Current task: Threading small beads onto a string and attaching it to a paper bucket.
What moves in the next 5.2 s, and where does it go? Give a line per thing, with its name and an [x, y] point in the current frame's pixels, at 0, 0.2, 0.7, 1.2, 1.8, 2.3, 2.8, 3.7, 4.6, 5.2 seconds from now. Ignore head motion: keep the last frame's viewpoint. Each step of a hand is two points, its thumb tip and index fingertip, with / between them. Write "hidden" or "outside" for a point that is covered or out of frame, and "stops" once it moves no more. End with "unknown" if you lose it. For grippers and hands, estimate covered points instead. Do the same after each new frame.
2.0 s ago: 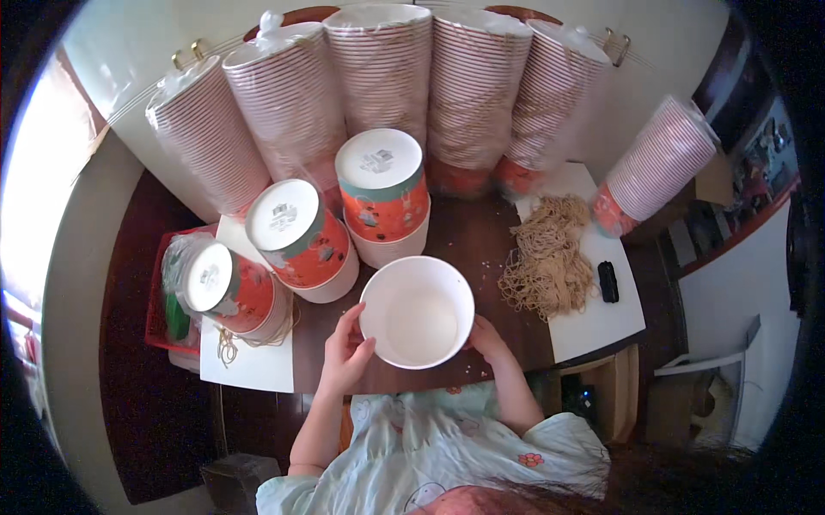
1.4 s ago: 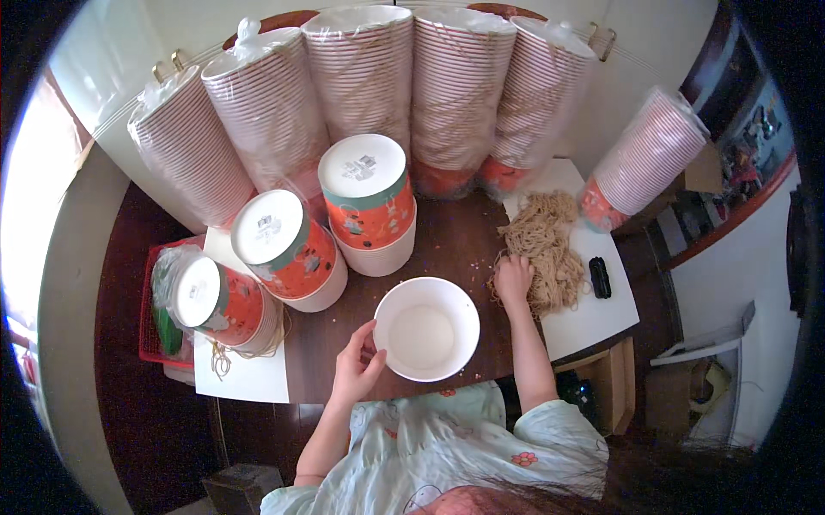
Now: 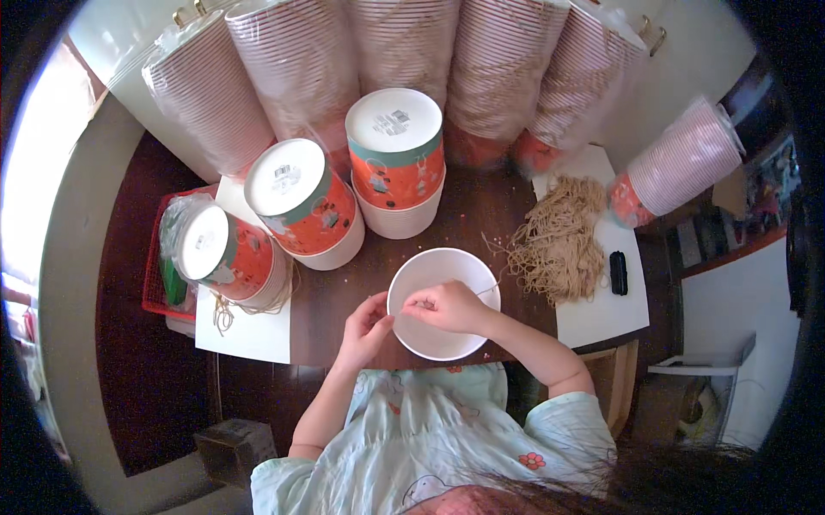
left hand: [391, 317]/[390, 295] [391, 319]/[391, 297] [389, 320]/[390, 297] [389, 320]/[390, 297] [383, 317]/[388, 298] [386, 323]/[387, 305] [363, 320]/[364, 319] [395, 311]/[395, 308] [383, 306]/[378, 300] [382, 321]/[377, 311]

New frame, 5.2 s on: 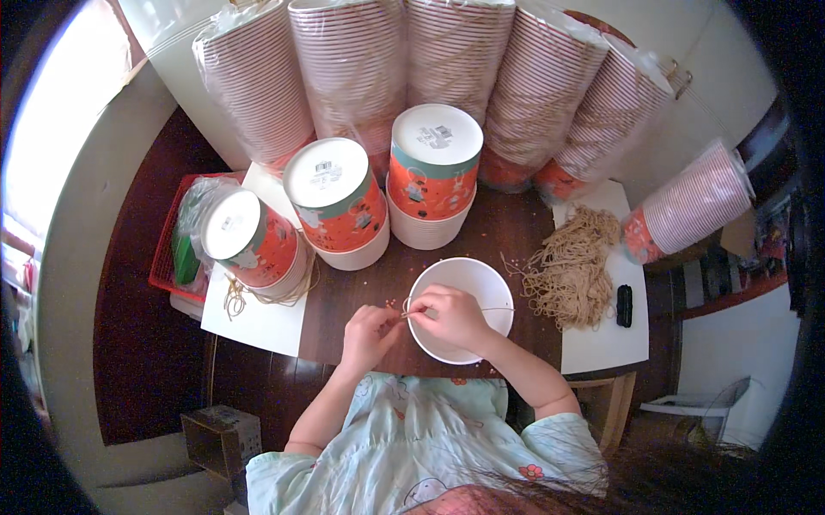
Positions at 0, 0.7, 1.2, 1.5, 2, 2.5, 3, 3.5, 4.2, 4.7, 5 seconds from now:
piece of tan twine: [489, 309] [490, 310] [490, 307] [489, 307] [490, 307] [488, 306] [487, 304] [487, 303] [486, 306] [482, 311] [398, 322]
right hand: [414, 314]/[416, 312] [413, 314]/[416, 310] [416, 316]/[416, 302] [412, 324]/[408, 313] [413, 313]/[415, 309] [416, 313]/[416, 309] [417, 313]/[417, 310] [417, 315]/[420, 313] [410, 314]/[408, 304] [401, 330]/[397, 314] [403, 326]/[401, 312]

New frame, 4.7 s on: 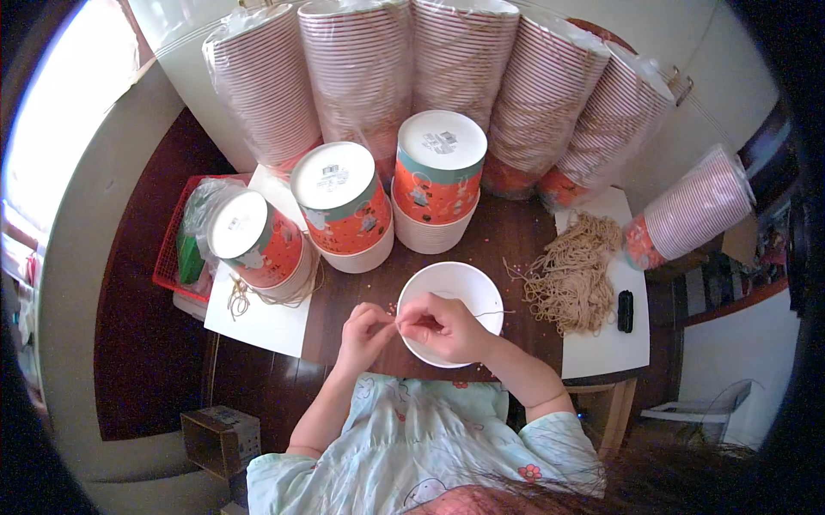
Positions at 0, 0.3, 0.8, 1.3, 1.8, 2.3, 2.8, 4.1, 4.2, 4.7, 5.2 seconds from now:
orange paper bucket with white interior: [450, 314] [450, 313] [451, 314] [452, 311] [456, 315] [475, 316] [470, 297] [467, 305] [467, 307] [481, 316] [485, 320]
piece of tan twine: [485, 314] [402, 324] [410, 322] [471, 362] [507, 354] [503, 311] [504, 344] [499, 358] [501, 360] [503, 339] [509, 324]
left hand: [395, 327]/[390, 321] [395, 326]/[391, 319] [393, 324]/[392, 320] [392, 329]/[389, 326] [443, 278]/[446, 265] [474, 271]/[472, 263] [426, 316]/[416, 311] [423, 323]/[414, 318] [422, 324]/[413, 319] [417, 340]/[416, 323] [427, 341]/[426, 329]
right hand: [405, 331]/[402, 315] [407, 327]/[406, 313] [420, 325]/[423, 314] [568, 383]/[558, 391] [575, 380]/[557, 374] [507, 314]/[501, 308] [445, 316]/[443, 311] [430, 319]/[432, 317] [429, 320]/[430, 316] [433, 335]/[430, 331] [440, 343]/[436, 340]

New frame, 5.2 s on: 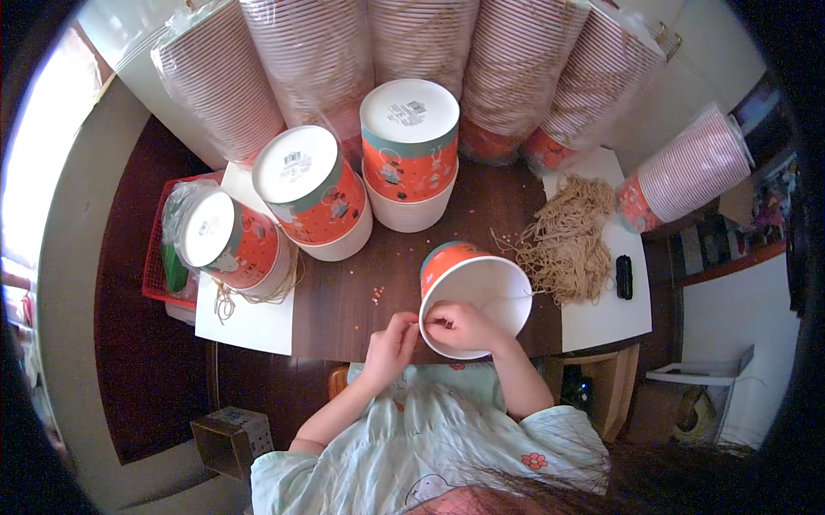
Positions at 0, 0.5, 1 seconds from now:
orange paper bucket with white interior: [473, 300] [463, 278] [454, 276]
piece of tan twine: [500, 301] [481, 273] [419, 323]
left hand: [415, 327]/[413, 314] [411, 318]/[408, 315] [389, 307]/[393, 311]
right hand: [428, 328]/[424, 325] [430, 314]/[430, 310] [437, 303]/[435, 291]

